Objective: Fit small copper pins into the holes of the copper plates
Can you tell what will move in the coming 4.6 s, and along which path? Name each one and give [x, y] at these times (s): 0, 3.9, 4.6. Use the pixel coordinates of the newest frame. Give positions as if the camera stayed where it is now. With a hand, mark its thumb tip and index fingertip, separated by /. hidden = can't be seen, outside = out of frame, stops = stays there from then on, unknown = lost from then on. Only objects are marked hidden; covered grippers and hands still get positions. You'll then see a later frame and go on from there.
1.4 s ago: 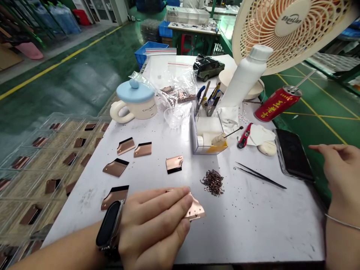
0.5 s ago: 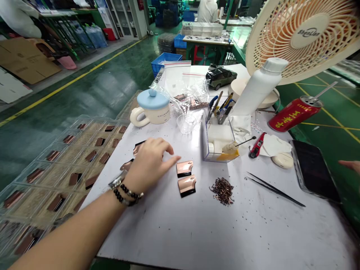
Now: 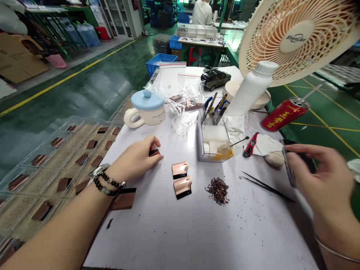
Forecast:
copper plate with black edge: [154, 151] [203, 208] [204, 207]
small translucent glue bottle: hidden [280, 154] [230, 162]
left hand: [166, 155]/[160, 150] [210, 211]/[197, 207] [214, 210]/[197, 207]
right hand: [278, 156]/[282, 149] [244, 162]/[255, 153] [237, 198]/[237, 198]

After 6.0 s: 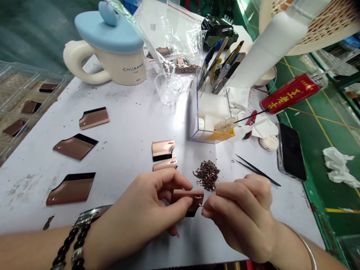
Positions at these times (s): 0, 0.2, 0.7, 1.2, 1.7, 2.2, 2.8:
copper plate with black edge: [188, 201] [187, 202] [186, 201] [187, 201] [186, 201] [186, 201] [199, 203]
small copper pin: [201, 206] [200, 204] [198, 201] [197, 201] [198, 203] hidden hidden
left hand: [199, 200]/[195, 199] [198, 201]/[196, 201] [197, 200]/[195, 202] [195, 201]/[195, 203] [196, 201]/[193, 204] [188, 203]/[189, 211] [185, 208]/[195, 212]
right hand: [212, 207]/[209, 205] [210, 204]/[206, 202] [206, 201]/[205, 201] [205, 200]/[204, 199] [208, 205]/[203, 205] [207, 201]/[205, 199] [208, 205]/[209, 212]

